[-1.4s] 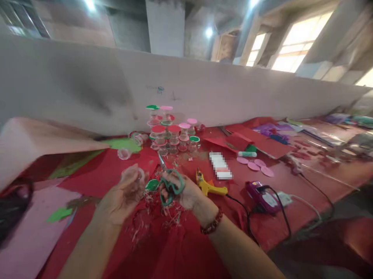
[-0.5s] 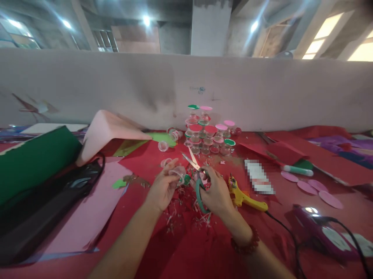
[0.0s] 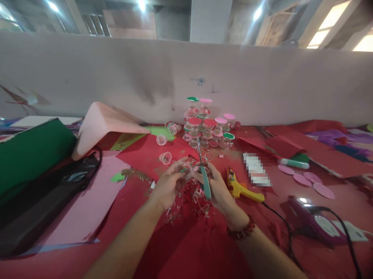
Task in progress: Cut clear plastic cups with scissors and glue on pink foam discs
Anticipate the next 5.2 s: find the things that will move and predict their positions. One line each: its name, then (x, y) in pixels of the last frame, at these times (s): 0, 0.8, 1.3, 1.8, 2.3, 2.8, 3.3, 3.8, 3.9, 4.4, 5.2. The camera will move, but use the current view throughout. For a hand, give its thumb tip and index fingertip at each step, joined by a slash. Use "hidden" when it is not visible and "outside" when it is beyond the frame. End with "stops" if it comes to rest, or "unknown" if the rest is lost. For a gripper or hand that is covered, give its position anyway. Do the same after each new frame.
green-handled scissors: (203, 170) (196, 170) (193, 170) (193, 174) (195, 173) (195, 171) (194, 174) (194, 171) (194, 172) (194, 175) (197, 177)
clear plastic cup: (184, 170) (171, 155) (168, 155) stops
left hand: (189, 173)/(188, 159) (174, 160)/(167, 149) (174, 161)/(162, 152) (173, 160)/(162, 153) (175, 161)/(164, 152) (172, 160)/(163, 152) (171, 160)/(163, 152) (170, 159)/(164, 152) (170, 159)/(164, 152) (172, 161)/(165, 150) (169, 161)/(166, 155)
right hand: (194, 173)/(198, 166) (199, 177)/(197, 163) (201, 179)/(196, 164) (198, 182)/(191, 172) (191, 179)/(190, 179) (197, 179)/(194, 166) (193, 181)/(190, 180) (194, 180)/(194, 167) (193, 180)/(193, 168) (190, 182)/(190, 181) (194, 176)/(195, 187)

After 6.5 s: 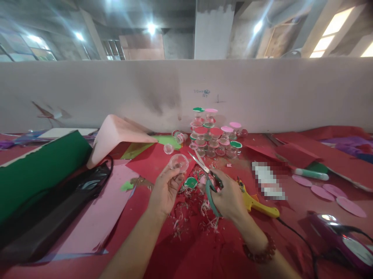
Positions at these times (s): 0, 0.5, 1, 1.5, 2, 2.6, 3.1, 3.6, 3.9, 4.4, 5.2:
green-handled scissors: (209, 177) (204, 181) (202, 184) (204, 182) (202, 182) (204, 187) (206, 184) (203, 179) (203, 181) (205, 186) (206, 180)
right hand: (206, 183)/(207, 173) (205, 188)/(202, 177) (199, 192)/(197, 191) (206, 189)/(203, 174) (202, 191)/(199, 185) (194, 193)/(194, 191) (199, 188)/(198, 188) (205, 188)/(203, 173) (204, 189)/(200, 178) (197, 193)/(195, 192) (203, 188)/(203, 173)

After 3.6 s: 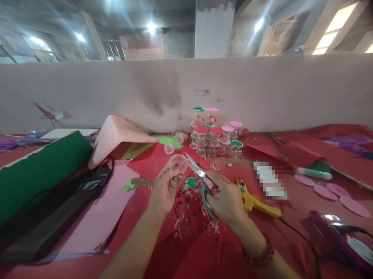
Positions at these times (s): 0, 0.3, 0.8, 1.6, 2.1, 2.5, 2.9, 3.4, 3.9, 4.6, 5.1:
green-handled scissors: (203, 179) (204, 181) (206, 186) (206, 180) (210, 177) (205, 180) (210, 181) (209, 179) (213, 176) (206, 180) (210, 177)
clear plastic cup: (178, 164) (179, 164) (179, 165) (183, 168) (179, 165) (186, 166) (176, 163) (182, 164) (179, 164) (182, 165) (184, 166)
left hand: (178, 169)/(177, 164) (180, 171)/(178, 161) (180, 171)/(178, 166) (186, 174)/(180, 161) (183, 172)/(174, 160) (186, 171)/(181, 162) (176, 167)/(170, 157) (184, 172)/(177, 158) (180, 168)/(175, 158) (178, 167)/(179, 158) (181, 168)/(181, 158)
right hand: (205, 188)/(204, 173) (205, 189)/(201, 178) (197, 193)/(196, 192) (204, 188)/(204, 173) (207, 185)/(208, 174) (202, 189)/(205, 174) (207, 187)/(208, 177) (210, 184)/(210, 173) (208, 182)/(211, 172) (204, 188)/(205, 174) (207, 185)/(209, 172)

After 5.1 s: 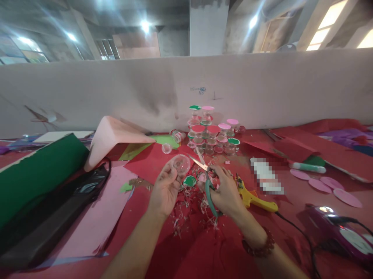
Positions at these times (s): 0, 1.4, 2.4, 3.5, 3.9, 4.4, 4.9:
green-handled scissors: (207, 175) (206, 183) (209, 174) (206, 176) stops
clear plastic cup: (181, 165) (187, 168) (193, 173) (184, 169) (179, 168) stops
left hand: (178, 168)/(178, 158) (187, 173)/(184, 161) (189, 174)/(191, 164) (175, 167)/(180, 161) (171, 166)/(175, 159) (172, 167)/(175, 158) (169, 165)/(172, 158)
right hand: (204, 183)/(206, 171) (202, 187)/(202, 186) (212, 184)/(208, 168) (211, 182)/(204, 169) (213, 184)/(202, 169) (209, 185)/(200, 179) (205, 185)/(203, 169)

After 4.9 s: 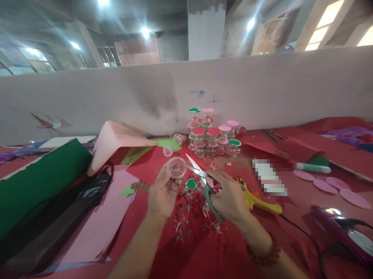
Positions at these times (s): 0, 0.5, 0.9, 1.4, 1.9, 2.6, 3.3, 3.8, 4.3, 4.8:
green-handled scissors: (206, 181) (204, 181) (205, 181) (207, 179) (203, 182) (205, 182) (207, 189) (214, 202) stops
clear plastic cup: (177, 169) (177, 169) (177, 169) (179, 168) (181, 172) (180, 170) (189, 174) (198, 183) (202, 182) (203, 182)
left hand: (169, 168)/(172, 161) (169, 168)/(171, 161) (170, 168)/(172, 161) (175, 171)/(172, 162) (180, 173)/(178, 165) (181, 173)/(177, 163) (186, 174)/(185, 167) (199, 180)/(199, 175) (201, 181)/(200, 175) (203, 184)/(198, 174)
right hand: (206, 188)/(204, 172) (210, 187)/(203, 175) (207, 186)/(202, 177) (205, 187)/(204, 182) (205, 189)/(202, 175) (204, 191)/(203, 174) (211, 192)/(209, 181) (208, 178)/(201, 173) (210, 177)/(202, 174) (212, 179)/(205, 174)

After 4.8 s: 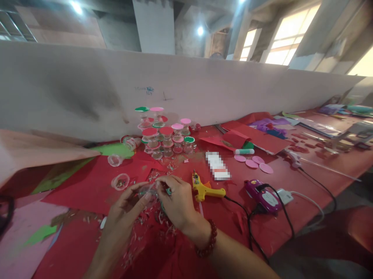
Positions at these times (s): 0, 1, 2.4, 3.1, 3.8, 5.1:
clear plastic cup: (151, 192) (150, 192) (141, 190) (147, 198) (139, 206) (145, 191)
right hand: (160, 186)/(153, 183) (160, 184)/(154, 183) (164, 180)/(159, 180) (154, 189)/(147, 189) (154, 193)/(149, 198) (148, 190)/(146, 179)

